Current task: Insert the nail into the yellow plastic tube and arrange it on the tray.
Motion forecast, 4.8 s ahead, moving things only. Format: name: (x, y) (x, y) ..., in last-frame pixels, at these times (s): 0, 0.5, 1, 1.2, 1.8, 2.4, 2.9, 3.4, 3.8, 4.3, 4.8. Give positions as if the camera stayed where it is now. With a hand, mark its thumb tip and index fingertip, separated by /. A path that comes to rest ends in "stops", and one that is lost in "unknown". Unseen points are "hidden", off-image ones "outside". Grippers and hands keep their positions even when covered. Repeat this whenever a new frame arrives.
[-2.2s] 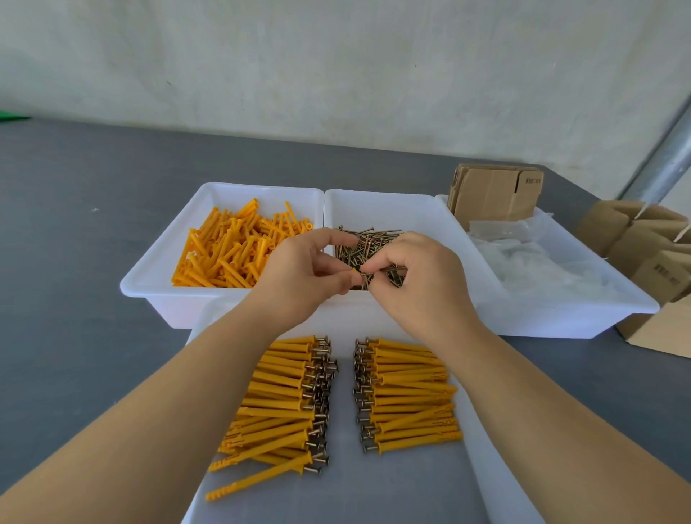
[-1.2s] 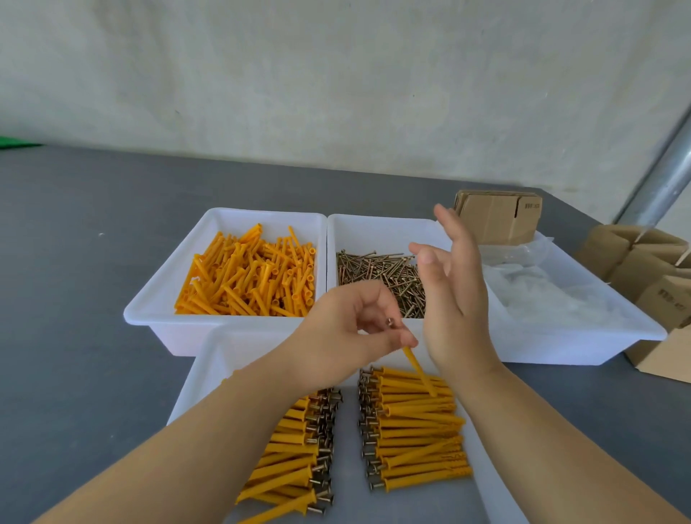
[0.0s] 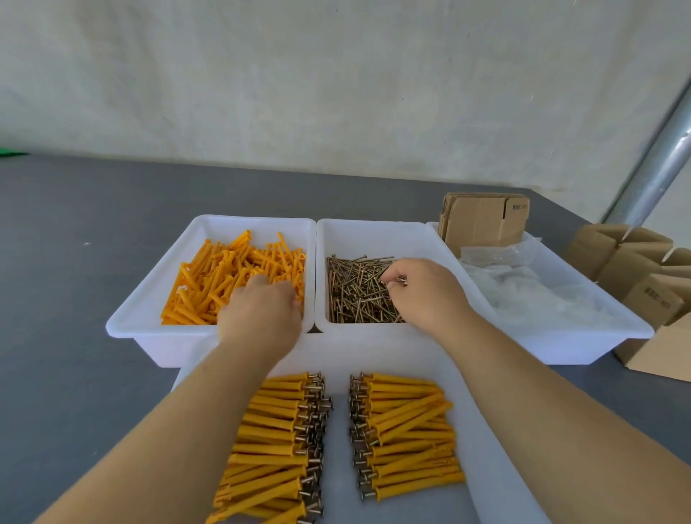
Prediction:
yellow plastic tube: hidden hidden hidden hidden (349, 297) (350, 311) (355, 314) (369, 377) hidden hidden hidden
metal nail: hidden hidden hidden (397, 271) (365, 288) (366, 307) (363, 312) (382, 328) hidden hidden hidden
left hand: (293, 292)/(288, 301) (294, 300)/(279, 330) (299, 289)/(282, 290) (271, 279)/(270, 265) (345, 297)/(352, 292) (350, 314)/(351, 305) (359, 325)/(356, 307) (380, 336)/(391, 294) (384, 376)/(390, 378) (314, 287)/(315, 289) (276, 303)/(265, 324)
right hand: (398, 281)/(382, 275) (391, 314)/(387, 314) (393, 302)/(396, 314) (400, 272)/(399, 240) (382, 300)/(360, 272) (385, 303)/(361, 294) (372, 311)/(356, 300) (451, 245)/(446, 214) (469, 253)/(466, 232) (406, 287)/(387, 275) (379, 312)/(379, 316)

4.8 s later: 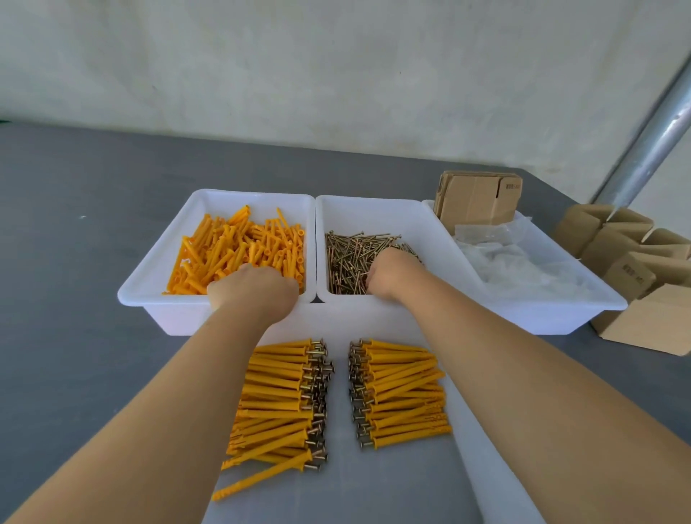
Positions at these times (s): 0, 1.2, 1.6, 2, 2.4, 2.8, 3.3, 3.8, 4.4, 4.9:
yellow plastic tube: hidden (264, 227) (303, 252) (346, 279) (343, 339) (405, 335) hidden hidden hidden hidden
metal nail: hidden (377, 254) (358, 267) (356, 279) (376, 295) hidden hidden hidden hidden hidden
left hand: (279, 275)/(268, 295) (261, 236)/(267, 202) (346, 267)/(356, 264) (343, 281)/(345, 275) (371, 303)/(382, 270) (375, 318)/(379, 315) (391, 313)/(379, 316) (290, 275)/(276, 303) (285, 268)/(282, 264) (320, 236)/(335, 227)
right hand: (376, 285)/(376, 289) (399, 239)/(386, 248) (367, 256)/(361, 277) (364, 270)/(385, 302) (366, 248)/(350, 215) (452, 221)/(440, 207) (409, 247)/(395, 239) (371, 292)/(363, 291) (389, 265)/(371, 265) (387, 249)/(394, 221)

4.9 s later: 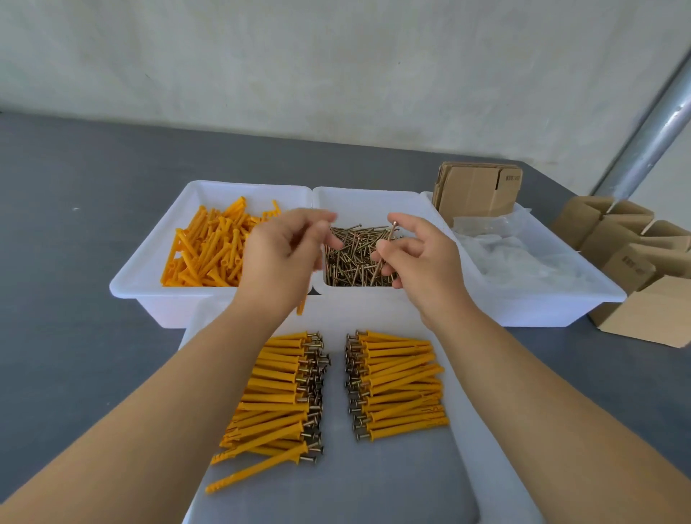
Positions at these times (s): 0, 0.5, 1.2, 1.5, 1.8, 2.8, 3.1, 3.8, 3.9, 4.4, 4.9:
yellow plastic tube: (302, 298) (342, 324) (400, 331) (393, 335) stops
metal nail: (384, 252) (368, 261) (358, 301) (354, 315) (351, 328) (351, 328) (351, 328) (351, 328) (351, 328) hidden hidden
yellow plastic tube: hidden hidden hidden hidden hidden hidden hidden (365, 282) (349, 311) (365, 349) (366, 344)
left hand: (315, 226)/(331, 218) (361, 276)/(366, 263) (381, 311)/(384, 314) (373, 294)/(367, 292) (283, 264)/(268, 288) (303, 271)/(289, 273) (276, 215)/(273, 223) (359, 278)/(341, 268) (373, 298)/(354, 281) (385, 307)/(385, 301) (384, 303)/(382, 291)
right hand: (385, 240)/(391, 211) (376, 238)/(369, 226) (431, 224)/(411, 219) (415, 232)/(396, 229) (385, 254)/(374, 244) (360, 279)/(355, 257) (365, 263)/(354, 261) (381, 248)/(374, 242) (379, 245)/(373, 238) (412, 230)/(405, 224) (416, 227)/(409, 223)

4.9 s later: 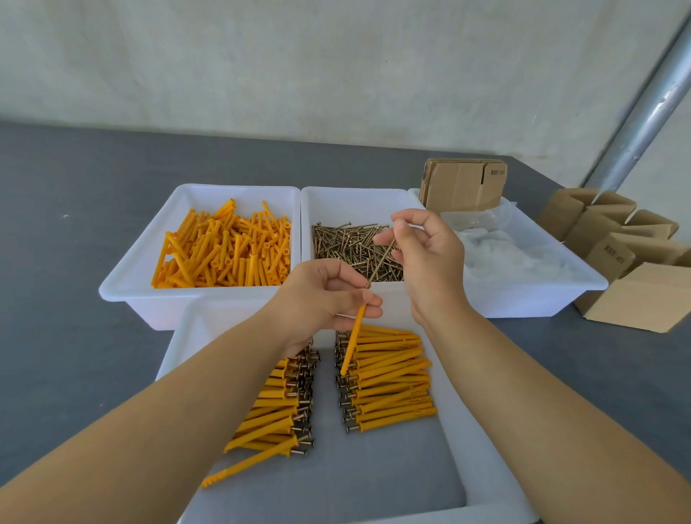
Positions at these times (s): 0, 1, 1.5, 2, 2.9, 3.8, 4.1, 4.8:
yellow plastic tube: (353, 338) (394, 312) (383, 330) (383, 330) hidden hidden hidden hidden
metal nail: (382, 260) (355, 296) hidden hidden hidden hidden hidden hidden
yellow plastic tube: hidden hidden hidden hidden hidden (330, 271) (347, 269) (392, 333)
left hand: (370, 298)/(367, 286) (370, 306)/(375, 309) (334, 295)/(335, 296) (327, 315)/(338, 313) (251, 252)/(257, 246) (343, 267)/(342, 258) (352, 275)/(346, 255) (371, 321)/(379, 323)
right hand: (399, 223)/(392, 219) (421, 211)/(409, 206) (410, 218)/(396, 214) (400, 223)/(387, 219) (356, 272)/(354, 275) (362, 261)/(346, 254) (364, 248)/(348, 226) (416, 214)/(416, 192)

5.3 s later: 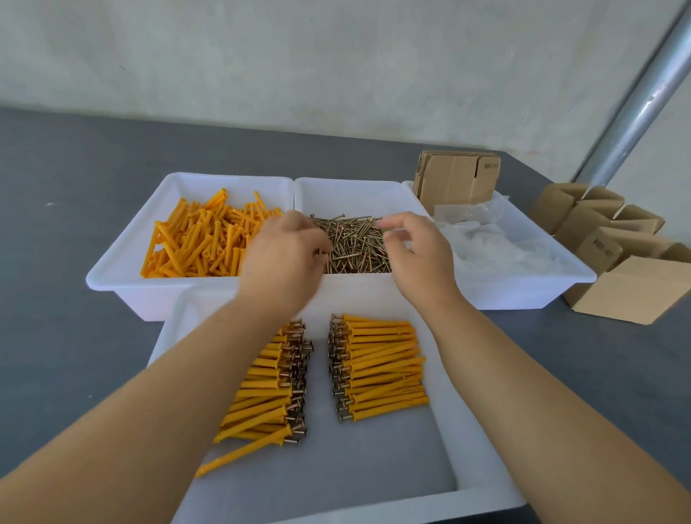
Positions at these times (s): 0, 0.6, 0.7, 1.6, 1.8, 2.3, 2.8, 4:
yellow plastic tube: hidden hidden hidden (257, 223) (294, 242) (300, 276) (331, 304) (383, 292)
metal nail: hidden hidden hidden hidden hidden hidden (360, 211) (340, 261)
left hand: (319, 252)/(324, 244) (276, 255)/(258, 287) (275, 255)/(262, 282) (262, 201)/(261, 195) (274, 196)/(283, 184) (301, 209)/(313, 199) (339, 254)/(339, 240) (358, 274)/(350, 266)
right hand: (392, 231)/(378, 220) (350, 272)/(357, 273) (355, 273)/(363, 278) (354, 255)/(363, 260) (356, 271)/(369, 278) (401, 248)/(394, 256) (357, 218)/(361, 196) (414, 204)/(396, 213)

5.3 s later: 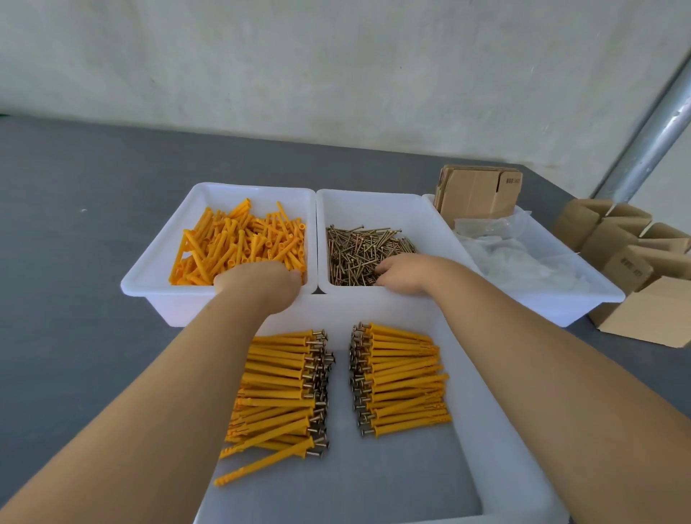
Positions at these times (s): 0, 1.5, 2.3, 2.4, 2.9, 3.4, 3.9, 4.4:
yellow plastic tube: hidden hidden hidden hidden (318, 236) (346, 323) (361, 330) (326, 294)
metal nail: hidden hidden (392, 231) (390, 234) (376, 290) (405, 236) (400, 241) (365, 260)
left hand: (290, 266)/(272, 287) (297, 264)/(278, 291) (293, 239)/(288, 213) (290, 238)/(279, 189) (313, 237)/(330, 229) (363, 279)/(365, 273) (377, 287)/(372, 273) (356, 265)/(350, 255)
right hand: (378, 280)/(378, 271) (376, 279)/(390, 287) (408, 233)/(403, 219) (403, 227)/(406, 209) (375, 294)/(379, 287) (402, 236)/(403, 220) (395, 239)/(416, 200) (358, 267)/(367, 251)

